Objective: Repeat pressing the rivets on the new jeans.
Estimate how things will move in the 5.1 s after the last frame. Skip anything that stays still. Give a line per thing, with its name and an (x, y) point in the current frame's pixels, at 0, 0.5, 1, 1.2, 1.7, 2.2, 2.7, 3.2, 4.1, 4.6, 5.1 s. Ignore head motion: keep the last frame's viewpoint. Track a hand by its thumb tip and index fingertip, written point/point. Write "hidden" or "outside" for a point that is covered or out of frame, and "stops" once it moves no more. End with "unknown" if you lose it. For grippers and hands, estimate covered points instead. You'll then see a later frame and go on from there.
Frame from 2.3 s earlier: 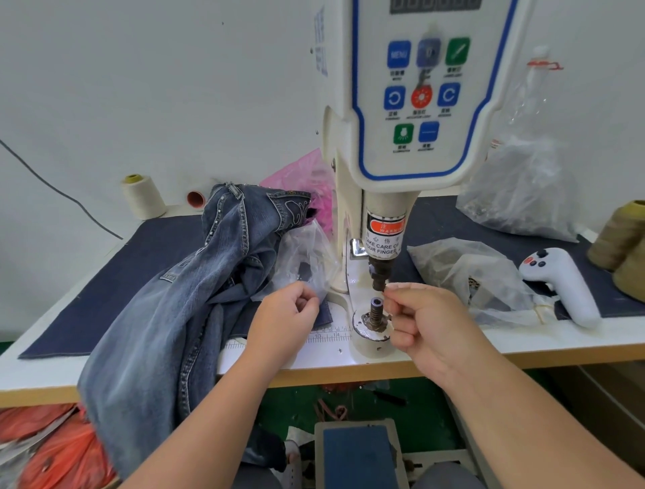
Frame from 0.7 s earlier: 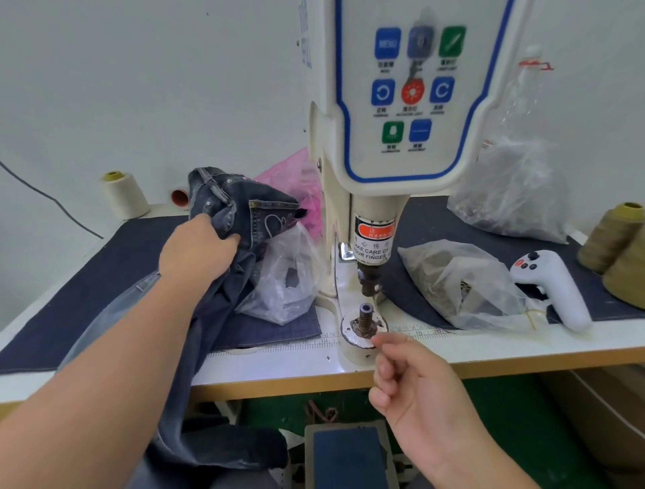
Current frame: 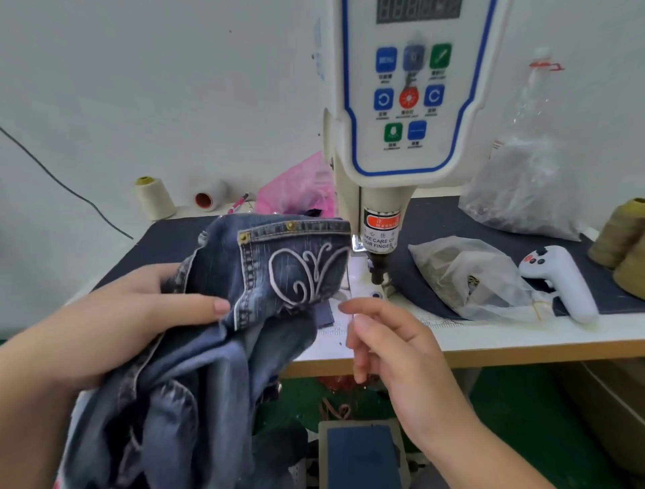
blue denim jeans with butterfly pockets: (217, 358) (295, 394) (325, 404) (335, 416) (362, 418) (361, 409) (352, 390) (352, 372) (359, 363) (365, 366) (362, 358)
left hand: (231, 314)/(235, 296) (288, 380)/(305, 365) (321, 340)/(320, 315) (350, 355)/(353, 356) (357, 374)/(340, 384) (367, 364)/(356, 342) (349, 320)/(359, 308) (332, 288)/(337, 292) (337, 276)/(322, 274) (358, 295)/(353, 307) (360, 274)/(352, 288)
right hand: (356, 322)/(335, 312) (390, 336)/(378, 306) (355, 359)/(348, 346) (356, 359)/(348, 341) (381, 377)/(343, 377) (402, 376)/(379, 318) (411, 392)/(364, 353) (400, 317)/(383, 304) (393, 283)/(385, 272) (388, 274)/(380, 274) (405, 314)/(391, 274)

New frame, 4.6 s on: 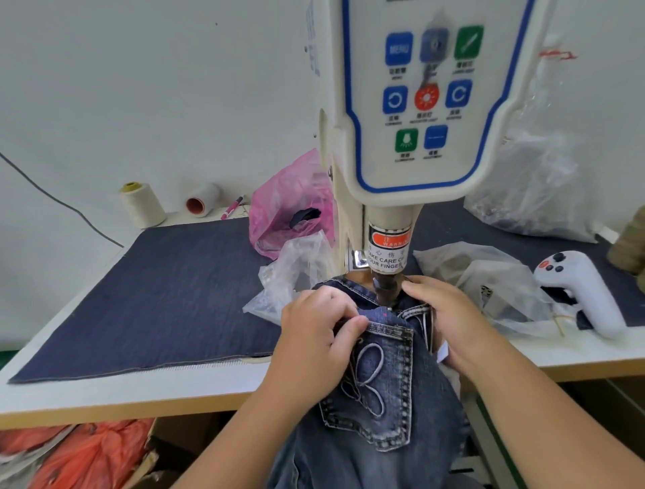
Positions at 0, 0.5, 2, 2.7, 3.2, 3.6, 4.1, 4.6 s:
blue denim jeans with butterfly pockets: (373, 398) (368, 390) (357, 395) (362, 393) stops
left hand: (363, 316)/(357, 329) (363, 290)/(355, 307) (346, 303)/(345, 317) stops
right hand: (394, 289)/(385, 289) (414, 335)/(397, 290) (401, 326)/(388, 291) (404, 323)/(391, 292) stops

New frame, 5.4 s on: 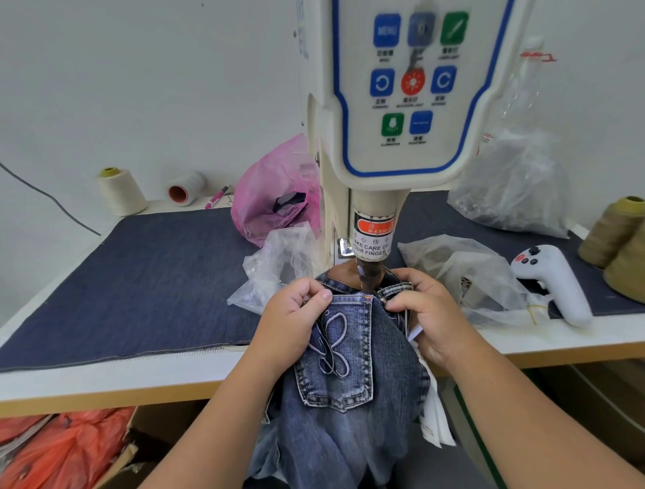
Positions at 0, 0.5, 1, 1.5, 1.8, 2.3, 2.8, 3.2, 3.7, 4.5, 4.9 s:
blue denim jeans with butterfly pockets: (345, 383) (345, 382) (344, 382) (345, 380) (345, 381) (350, 388) (347, 396) (360, 418) (387, 450) (359, 403) (368, 425)
left hand: (328, 290)/(330, 306) (326, 290)/(328, 306) (326, 291)/(329, 306) (327, 290)/(329, 305) (327, 290)/(329, 307) (336, 291)/(335, 311) (326, 290)/(328, 312) (356, 338)/(348, 356) (346, 359)/(347, 362) (350, 294)/(373, 301) (360, 333)/(367, 363)
right hand: (386, 309)/(376, 281) (386, 310)/(377, 282) (385, 310)/(380, 284) (386, 311)/(378, 282) (385, 310)/(378, 283) (399, 321)/(382, 280) (385, 285)/(378, 277) (392, 322)/(375, 307) (467, 358)/(398, 315) (339, 427)/(358, 338) (377, 428)/(376, 358)

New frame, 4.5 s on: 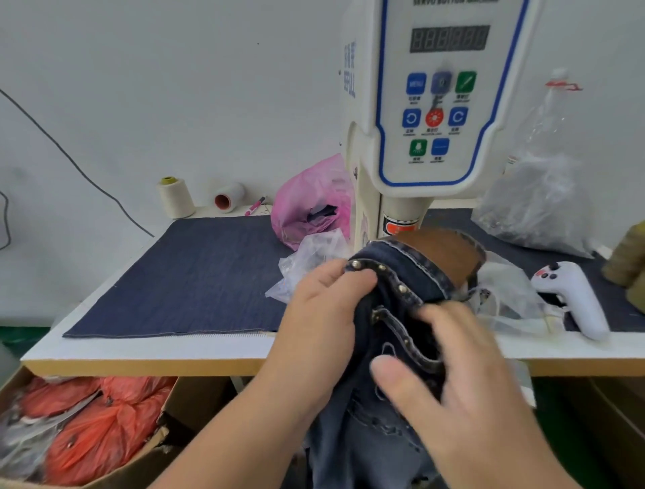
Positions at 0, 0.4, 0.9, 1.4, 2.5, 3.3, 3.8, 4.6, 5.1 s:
blue denim jeans with butterfly pockets: (383, 363) (390, 379) (463, 330) (375, 343) (395, 358) (408, 366) (410, 369) (394, 367) (405, 371)
left hand: (379, 280)/(397, 287) (386, 308)/(391, 333) (439, 402)/(425, 372) (327, 295)/(346, 286) (328, 250)/(301, 269) (370, 360)/(366, 357) (347, 332)/(347, 329) (347, 301)/(347, 291) (377, 373)/(373, 281)
right hand: (369, 369)/(384, 315) (397, 385)/(398, 327) (527, 342)/(494, 276) (431, 338)/(441, 295) (456, 335)/(399, 322) (514, 363)/(435, 316) (518, 358)/(449, 317) (437, 304)/(372, 293) (433, 304)/(361, 272)

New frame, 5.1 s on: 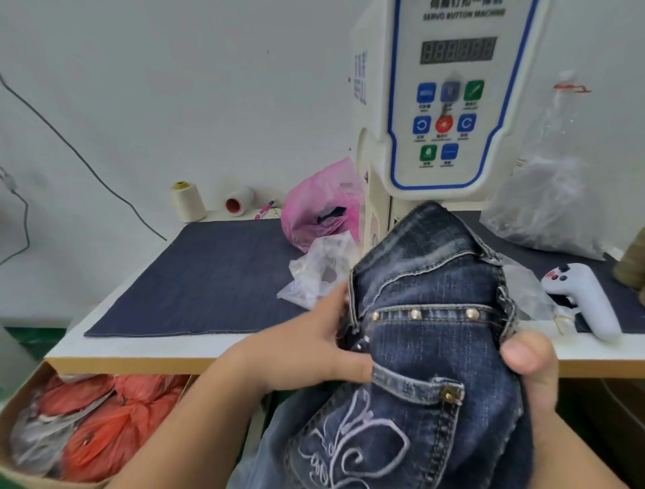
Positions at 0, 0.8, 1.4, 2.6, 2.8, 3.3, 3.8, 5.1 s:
blue denim jeans with butterfly pockets: (418, 368) (342, 350) (346, 357) (300, 345) (303, 355) (302, 357) (301, 362) (298, 379)
left hand: (390, 370)/(384, 281) (347, 292)/(362, 228) (335, 326)/(330, 308) (235, 223)/(207, 207) (248, 230)/(229, 208) (260, 246)/(247, 222) (271, 243)/(267, 229) (321, 309)/(320, 269)
right hand: (445, 303)/(374, 273) (304, 434)/(331, 316) (378, 324)/(358, 277) (320, 393)/(329, 346) (315, 351)/(331, 365) (307, 371)/(342, 381) (329, 336)/(330, 365) (298, 349)/(294, 301)

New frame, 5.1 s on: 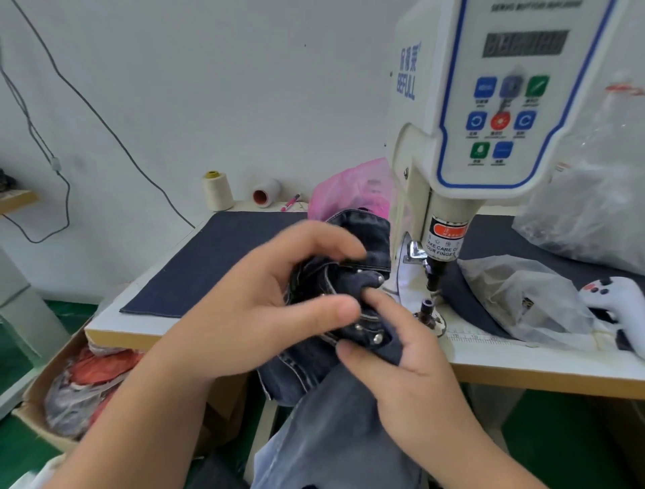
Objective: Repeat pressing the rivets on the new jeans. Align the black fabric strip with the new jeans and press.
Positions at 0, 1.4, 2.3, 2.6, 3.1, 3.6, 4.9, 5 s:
blue denim jeans with butterfly pockets: (333, 368) (269, 239) (284, 302) (262, 268) (295, 281) (257, 277) (273, 252) (273, 252)
left hand: (362, 300)/(359, 262) (239, 104)/(213, 98) (279, 282)/(266, 265) (251, 204)/(252, 208) (290, 273)/(281, 267) (215, 256)/(235, 250) (345, 269)/(342, 272) (342, 272)/(339, 272)
right hand: (330, 340)/(331, 291) (255, 313)/(275, 265) (271, 242)/(263, 226) (235, 358)/(288, 281) (285, 292)/(286, 261) (290, 345)/(287, 304) (518, 309)/(505, 307) (519, 316)/(507, 315)

